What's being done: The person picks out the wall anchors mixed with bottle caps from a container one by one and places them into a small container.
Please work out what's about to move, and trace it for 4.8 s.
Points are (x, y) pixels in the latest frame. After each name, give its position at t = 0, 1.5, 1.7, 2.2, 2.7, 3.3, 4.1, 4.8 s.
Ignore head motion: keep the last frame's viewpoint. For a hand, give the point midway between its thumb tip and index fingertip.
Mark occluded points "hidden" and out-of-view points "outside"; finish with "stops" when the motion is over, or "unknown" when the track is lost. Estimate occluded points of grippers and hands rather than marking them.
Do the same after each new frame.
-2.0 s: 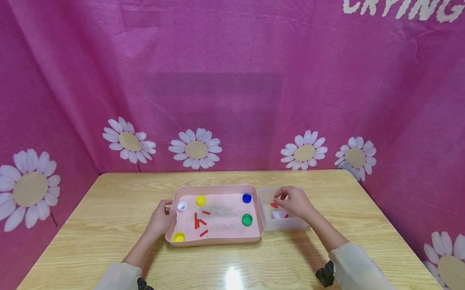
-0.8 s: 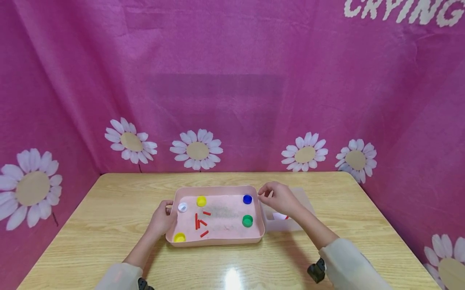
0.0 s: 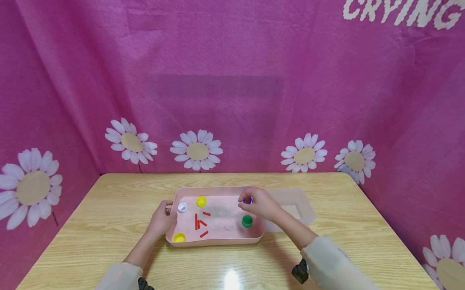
red wall anchor: (204, 234) (204, 234) (204, 234) (203, 235) (203, 235) (208, 227) (219, 215) (234, 210)
right hand: (242, 202) (213, 225) (210, 228) (207, 232) (207, 232) (212, 222) (223, 214) (237, 210)

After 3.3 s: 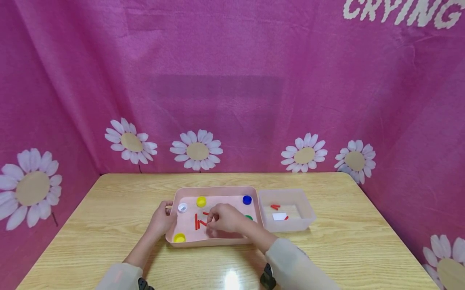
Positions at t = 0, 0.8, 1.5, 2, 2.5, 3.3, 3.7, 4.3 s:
red wall anchor: (208, 227) (219, 216) (234, 210) (245, 205) (256, 202) (270, 203) (272, 205) (273, 206)
right hand: (213, 222) (223, 214) (237, 210) (247, 205) (258, 201) (273, 202) (275, 204) (275, 206)

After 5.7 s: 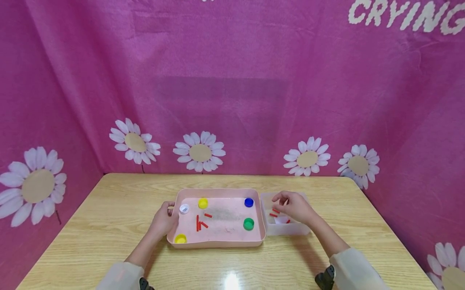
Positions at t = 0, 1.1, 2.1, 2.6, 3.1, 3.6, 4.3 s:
right hand: (275, 202) (255, 201) (234, 205) (224, 207) (218, 210) (213, 214) (210, 214)

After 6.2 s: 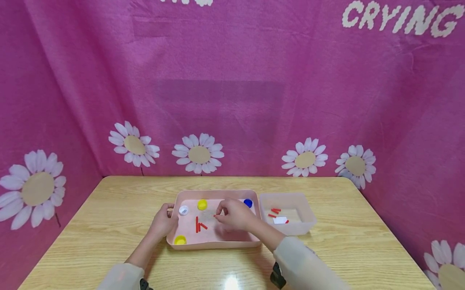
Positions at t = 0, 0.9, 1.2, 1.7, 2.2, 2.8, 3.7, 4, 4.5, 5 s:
red wall anchor: (217, 216) (234, 212) (244, 208) (259, 206) (274, 210) (282, 211) (281, 212) (284, 221) stops
right hand: (221, 214) (238, 210) (247, 207) (260, 205) (277, 209) (283, 209) (282, 210) (281, 209) (279, 204) (270, 200)

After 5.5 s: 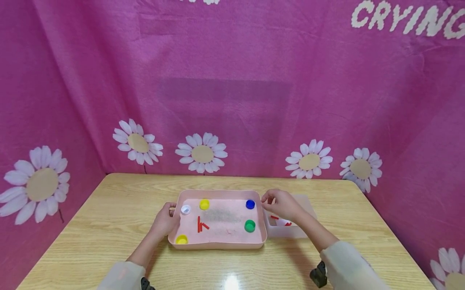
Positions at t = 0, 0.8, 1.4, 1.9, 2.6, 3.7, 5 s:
red wall anchor: (206, 226) (206, 226) (206, 226) (206, 226) (204, 225) (204, 226) (216, 219)
right hand: (264, 201) (245, 203) (232, 208) (220, 215) (209, 223) (209, 224) (222, 218)

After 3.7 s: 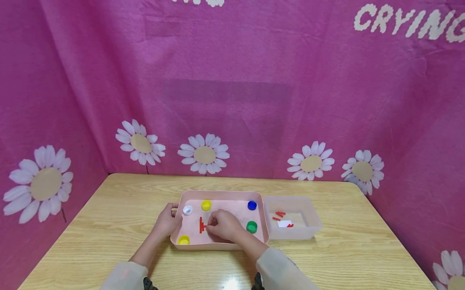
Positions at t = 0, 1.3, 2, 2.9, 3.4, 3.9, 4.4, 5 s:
red wall anchor: (206, 226) (218, 220) (232, 214) (250, 209) (263, 206) (279, 208) (286, 208) (284, 219)
right hand: (211, 224) (224, 218) (237, 213) (254, 208) (267, 206) (281, 208) (288, 209) (289, 209)

